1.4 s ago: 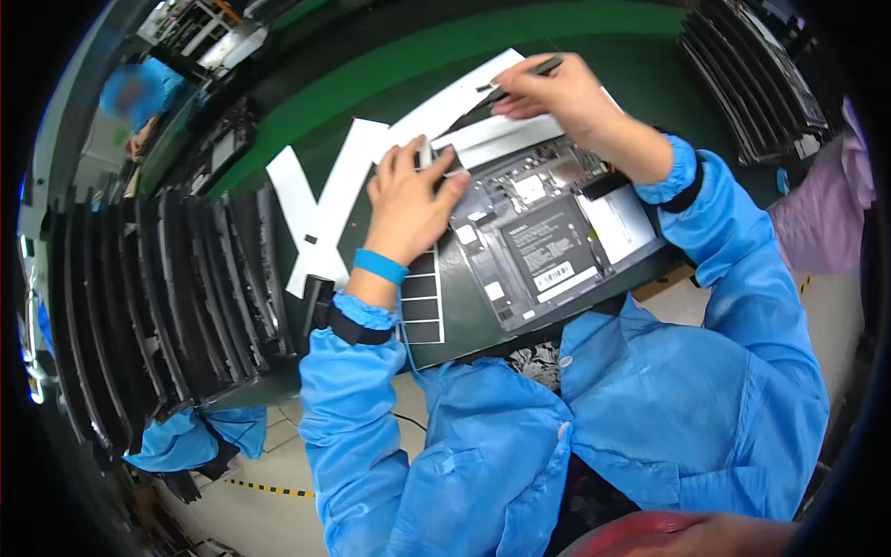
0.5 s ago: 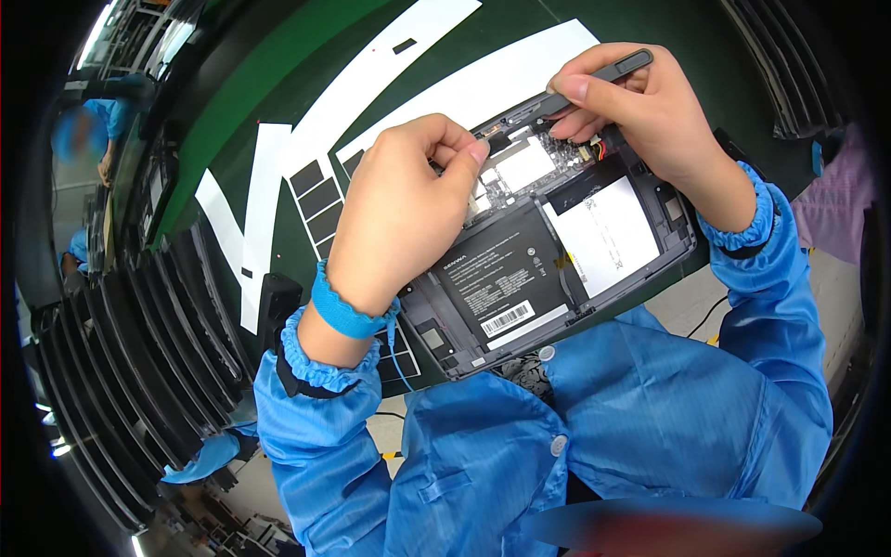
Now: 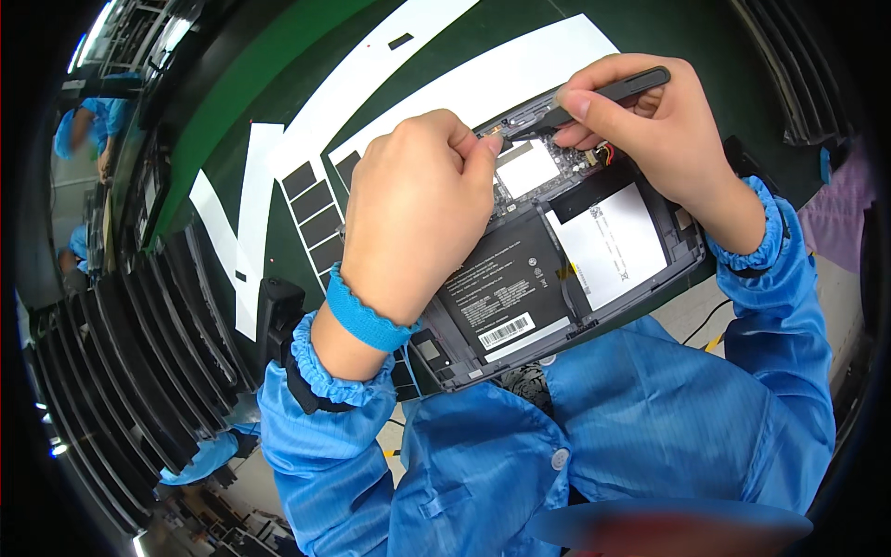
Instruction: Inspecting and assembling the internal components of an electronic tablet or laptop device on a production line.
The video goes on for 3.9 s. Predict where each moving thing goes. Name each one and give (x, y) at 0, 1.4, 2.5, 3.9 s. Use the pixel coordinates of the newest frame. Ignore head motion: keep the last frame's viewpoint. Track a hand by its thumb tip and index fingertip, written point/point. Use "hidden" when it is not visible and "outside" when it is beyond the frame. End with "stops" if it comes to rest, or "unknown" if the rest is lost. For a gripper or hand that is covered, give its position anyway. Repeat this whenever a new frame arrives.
black tweezers: (592, 100) (558, 80) (346, 114) (511, 139)
left hand: (489, 140)/(463, 161) (316, 221)/(288, 187) (359, 222)/(310, 172) (401, 273)/(397, 240)
right hand: (571, 102)/(563, 101) (540, 66)/(533, 77) (326, 133)/(339, 126) (492, 144)/(483, 137)

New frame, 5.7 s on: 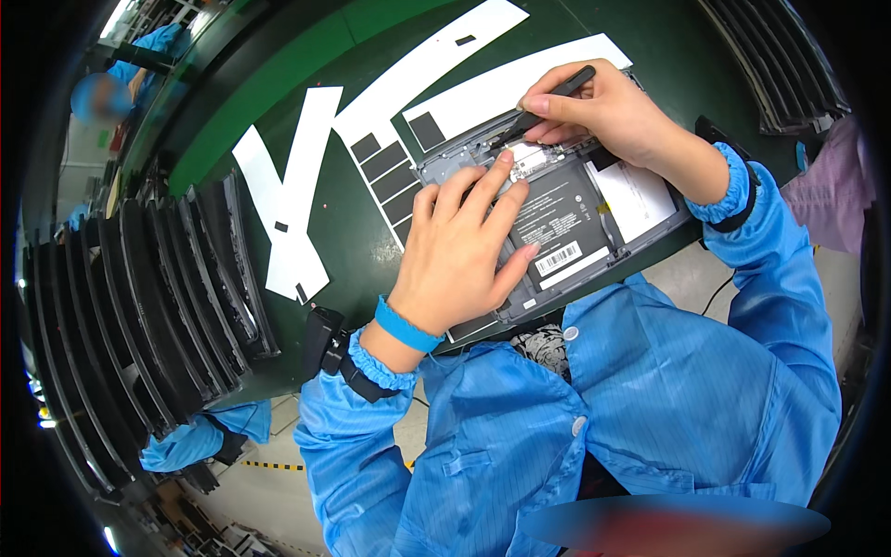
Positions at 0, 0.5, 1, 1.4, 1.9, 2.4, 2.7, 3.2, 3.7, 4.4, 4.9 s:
black tweezers: (544, 104) (548, 98) (548, 90) (457, 73) (393, 91) (466, 31) (633, 60) (642, 82) (635, 81) (687, 146) hidden
open tablet with battery: (554, 217) (554, 217) (554, 217) (554, 217) (554, 217) (554, 217) (554, 217) (554, 217) (554, 217) (566, 189) outside
small black tape piece: hidden hidden hidden hidden hidden (404, 93) (582, 98) (602, 123) (593, 112) hidden hidden
left hand: (522, 249)/(521, 188) (524, 250)/(520, 188) (535, 242)/(524, 179) (367, 156)/(348, 143) (399, 164)/(358, 138) (392, 166)/(348, 139) (595, 184)/(583, 126) (629, 217)/(638, 172) (623, 213)/(637, 159) (509, 322)/(491, 264) (461, 264)/(422, 217)
right hand: (532, 99)/(524, 104) (530, 99)/(521, 100) (536, 83)/(522, 87) (426, 80)/(431, 85) (376, 101)/(388, 106) (446, 30)/(439, 37) (627, 54)/(609, 58) (639, 77)/(624, 84) (631, 72)/(616, 76) (669, 151)/(660, 113) outside

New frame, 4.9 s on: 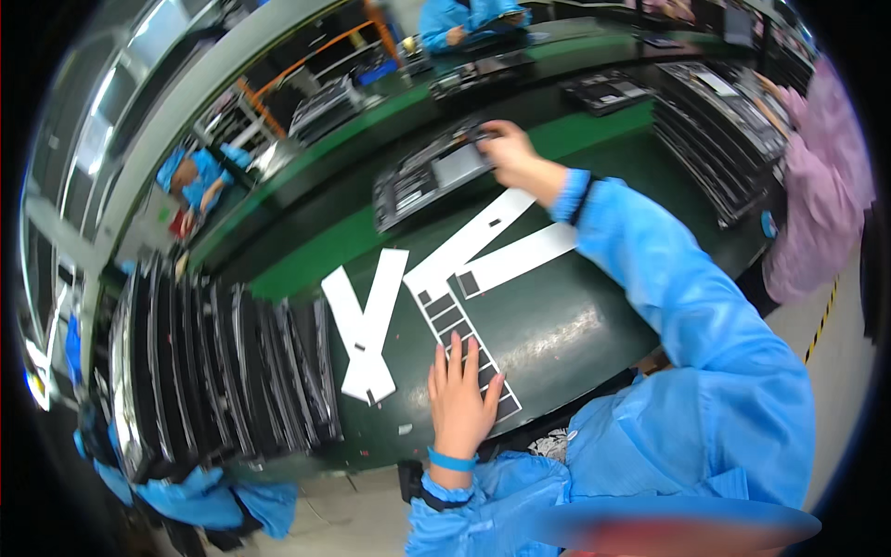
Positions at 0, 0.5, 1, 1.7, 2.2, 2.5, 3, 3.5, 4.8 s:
black tweezers: hidden hidden hidden hidden (661, 262) (648, 251) (523, 221) (493, 244) (586, 232)
open tablet with battery: (434, 175) (391, 191) stops
open tablet with battery: (606, 92) (608, 89) (593, 91) (567, 216) (572, 331) (568, 319) (570, 328) stops
left hand: (498, 377)/(471, 342) (496, 383)/(467, 346) (496, 383)/(472, 346) (528, 209)/(535, 205) (505, 337)/(514, 317) (522, 358)/(479, 322) (480, 302)/(468, 280) (493, 305)/(476, 277) (545, 273)/(539, 278)
right hand: (476, 146)/(480, 126) (565, 117)/(578, 93) (581, 102)/(586, 93) (583, 275)/(587, 239) (661, 275)/(650, 247) (644, 264)/(634, 243) (512, 223)/(510, 230) (483, 247)/(488, 247) (586, 225)/(578, 226)

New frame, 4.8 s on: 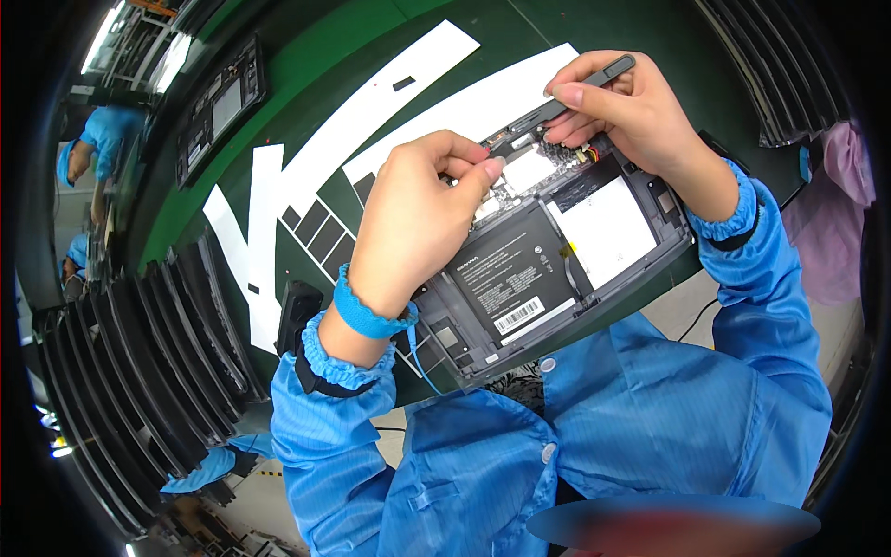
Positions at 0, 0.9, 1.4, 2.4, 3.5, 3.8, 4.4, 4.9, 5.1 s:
black tweezers: (564, 102) (573, 105) (571, 104) (319, 150) (480, 96) (506, 140) (509, 143) (505, 118) (375, 109)
strip of black adhesive rectangles: (351, 276) (351, 276) (351, 276) (374, 261) (354, 283) stops
small black tape piece: hidden hidden hidden hidden (417, 166) (442, 206) (453, 199) hidden hidden
left hand: (489, 164)/(480, 168) (494, 144)/(465, 172) (500, 152)/(466, 180) (336, 228)/(291, 209) (354, 249)/(336, 228) (481, 296)/(482, 256) (485, 303)/(486, 252) (518, 279)/(482, 209) (348, 240)/(311, 215)
right hand: (566, 92)/(550, 90) (554, 108)/(549, 105) (551, 108)/(546, 106) (304, 159)/(316, 151) (461, 96)/(455, 96) (493, 143)/(481, 138) (498, 143)/(488, 140) (486, 111)/(477, 105) (343, 134)/(354, 127)

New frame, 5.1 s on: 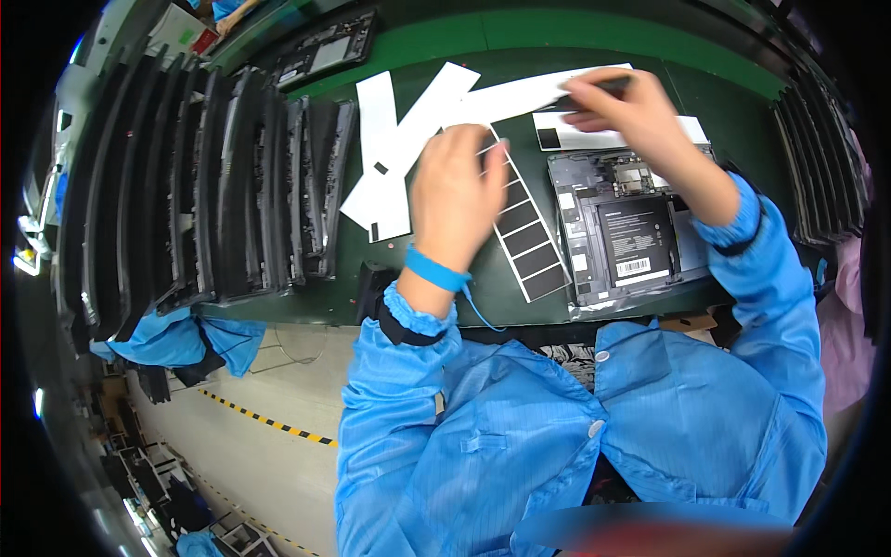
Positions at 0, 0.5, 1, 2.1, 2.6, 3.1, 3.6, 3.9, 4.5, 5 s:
black tweezers: (592, 88) (473, 106) (635, 84) (717, 155) (718, 147) (734, 218) (699, 180) (675, 158) (622, 118) (627, 107)
open tablet with battery: (635, 230) (635, 230) (635, 230) (635, 230) (635, 230) (642, 214) outside (508, 10) (571, 5) (571, 5)
white backing strip with two black tabs: (381, 156) (381, 156) (381, 156) (381, 156) (381, 156) (381, 156) (381, 156) (381, 152) (366, 143) outside
small black tape piece: hidden hidden (577, 118) (677, 169) hidden hidden hidden hidden hidden hidden
left hand: (518, 162)/(493, 131) (487, 176)/(436, 127) (488, 157)/(472, 124) (697, 254)/(706, 224) (696, 256)/(704, 196) (592, 308)/(584, 258) (385, 217)/(348, 219) (414, 221)/(367, 224) (345, 212)/(353, 225) outside
right hand: (570, 89)/(562, 91) (464, 107)/(465, 106) (622, 81)/(612, 82) (712, 150)/(704, 146) (718, 140)/(707, 136) (725, 218)/(727, 189) outside (561, 28)/(556, 5) (614, 172)/(615, 129) (616, 161)/(616, 118)

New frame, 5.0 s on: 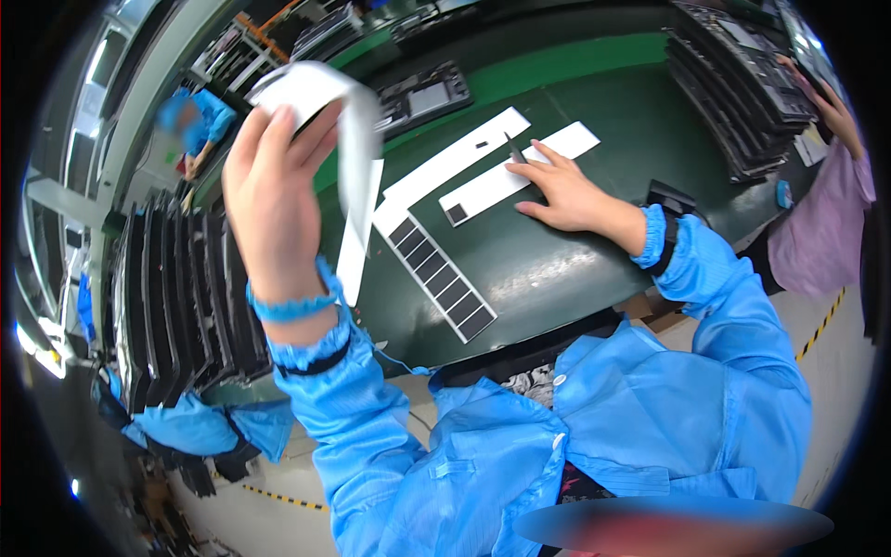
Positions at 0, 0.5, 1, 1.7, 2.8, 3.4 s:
black tweezers: (517, 153) (802, 154) (799, 116) (806, 112) (662, 218) (665, 203)
open tablet with battery: hidden (750, 62) (735, 61) (750, 61) (560, 254) (560, 261)
white backing strip with two black tabs: (348, 118) (509, 149) (518, 176) stops
left hand: (280, 118)/(298, 95) (431, 187)/(429, 201) (489, 184)/(457, 170) (756, 86)/(739, 96) (502, 248)/(489, 221) (513, 233)/(487, 202)
right hand: (522, 204)/(512, 167) (784, 125)/(791, 121) (788, 97)/(799, 106) (794, 90)/(806, 98) (650, 216)/(652, 196) (658, 200)/(657, 181)

